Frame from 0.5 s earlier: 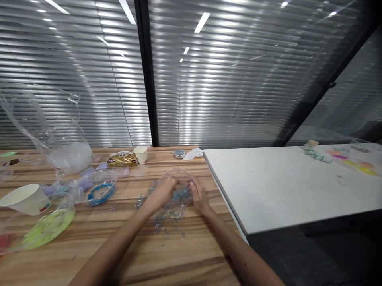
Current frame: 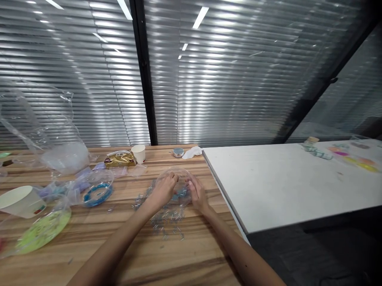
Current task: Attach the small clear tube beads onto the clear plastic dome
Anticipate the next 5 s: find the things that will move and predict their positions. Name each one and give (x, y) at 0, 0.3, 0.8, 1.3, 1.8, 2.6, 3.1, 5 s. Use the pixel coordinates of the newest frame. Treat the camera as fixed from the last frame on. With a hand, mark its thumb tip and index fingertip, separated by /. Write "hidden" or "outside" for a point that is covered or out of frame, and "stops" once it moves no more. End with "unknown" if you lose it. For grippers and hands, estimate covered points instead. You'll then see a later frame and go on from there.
clear plastic dome with blue beads: (177, 188) (176, 188) (175, 190) (176, 189) (186, 180) (184, 179) (182, 181) (180, 183)
left hand: (172, 190)/(178, 183) (172, 193)/(177, 187) (175, 199)/(178, 197) (174, 193)/(179, 195) (165, 195)/(168, 194) (148, 211)/(160, 209) (153, 211)/(161, 212) (149, 212)/(156, 212)
right hand: (191, 182)/(185, 172) (191, 183)/(186, 172) (190, 185)/(185, 175) (191, 185)/(186, 174) (202, 179)/(194, 176) (199, 177)/(193, 172) (197, 178)/(190, 176) (195, 178)/(190, 171)

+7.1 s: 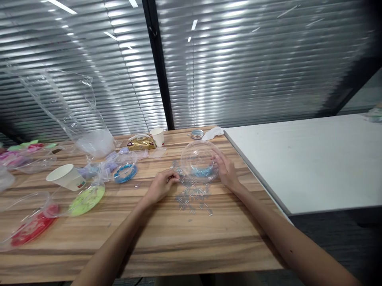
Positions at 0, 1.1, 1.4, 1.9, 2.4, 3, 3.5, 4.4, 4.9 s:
clear plastic dome with blue beads: (201, 161) (189, 172) (193, 165) (194, 164) (193, 167) stops
left hand: (177, 179)/(179, 182) (180, 179)/(186, 177) (174, 172)/(176, 172) (173, 176)/(174, 175) (173, 181)/(174, 183) (168, 170)/(170, 173) (169, 169)/(170, 172) (170, 173)/(172, 175) (171, 176)/(175, 177)
right hand: (218, 157)/(210, 149) (204, 166)/(197, 155) (210, 160)/(203, 152) (211, 159)/(205, 154) (210, 161)/(202, 155) (209, 161)/(202, 158) (209, 159)/(202, 154) stops

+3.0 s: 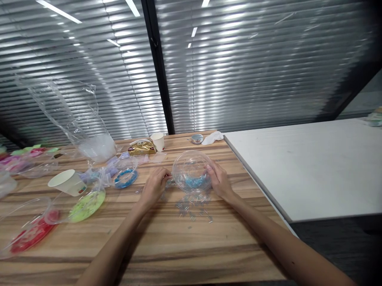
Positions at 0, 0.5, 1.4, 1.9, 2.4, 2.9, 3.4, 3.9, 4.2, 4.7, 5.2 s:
left hand: (168, 175)/(170, 178) (169, 175)/(170, 178) (170, 178)/(172, 181) (171, 181)/(175, 182) (173, 183)/(177, 183) (173, 183)/(177, 182) (171, 182)/(175, 182) (171, 178)/(173, 180) (174, 173)/(170, 174) (167, 171)/(165, 170) (170, 175)/(172, 175)

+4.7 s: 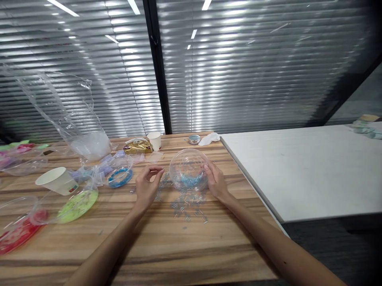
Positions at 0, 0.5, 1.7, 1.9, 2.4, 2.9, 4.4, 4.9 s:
clear plastic dome with blue beads: (189, 170) (189, 173) (187, 178) (185, 177) (185, 176) (184, 178) (185, 174) (186, 173)
left hand: (163, 170)/(161, 170) (167, 175)/(168, 175) (168, 179)/(170, 181) (168, 179)/(170, 181) (170, 180)/(175, 182) (166, 177)/(171, 178) (183, 193)/(183, 187) (186, 191)/(184, 186)
right hand: (206, 166)/(200, 157) (206, 168)/(199, 162) (203, 172)/(196, 163) (202, 171)/(195, 161) (202, 169)/(195, 160) (199, 171)/(192, 160) (198, 168)/(193, 155) (201, 168)/(197, 154)

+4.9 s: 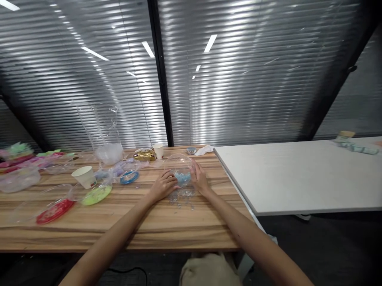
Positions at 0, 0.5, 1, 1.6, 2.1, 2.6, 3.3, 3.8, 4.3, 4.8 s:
clear plastic dome with blue beads: (180, 172) (179, 172) (180, 174) (182, 172) (187, 168) (191, 166) (189, 167) (187, 167) stops
left hand: (179, 187)/(179, 183) (180, 187)/(181, 182) (177, 187)/(179, 180) (177, 179)/(183, 172) (183, 174)/(188, 172) (174, 187)/(176, 191) (171, 190)/(179, 194) (176, 191)/(178, 195) stops
right hand: (192, 167)/(189, 158) (191, 169)/(189, 160) (193, 169)/(190, 161) (193, 168)/(191, 161) (199, 165)/(197, 160) (203, 164)/(201, 159) unknown

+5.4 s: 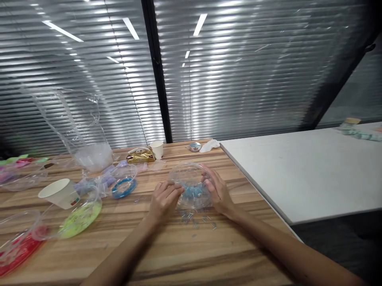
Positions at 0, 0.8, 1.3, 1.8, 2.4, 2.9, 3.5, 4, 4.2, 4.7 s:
clear plastic dome with blue beads: (190, 185) (199, 172) (198, 172) (197, 174) (196, 175) (196, 175) (197, 175) (193, 179) (190, 185) (190, 187)
left hand: (181, 191)/(184, 191) (190, 223)/(190, 213) (189, 217)/(193, 213) (191, 212)/(193, 212) (187, 205)/(190, 209) (187, 204)/(189, 210) (187, 200)/(190, 205) (183, 197)/(190, 198) (184, 196)/(190, 198) (184, 196)/(187, 195)
right hand: (207, 180)/(200, 165) (216, 168)/(211, 158) (216, 168)/(209, 163) (215, 168)/(208, 163) (214, 169)/(207, 161) (214, 170)/(207, 162) (214, 170)/(206, 165) (210, 174)/(204, 163) (205, 180)/(199, 167) (204, 181)/(198, 168)

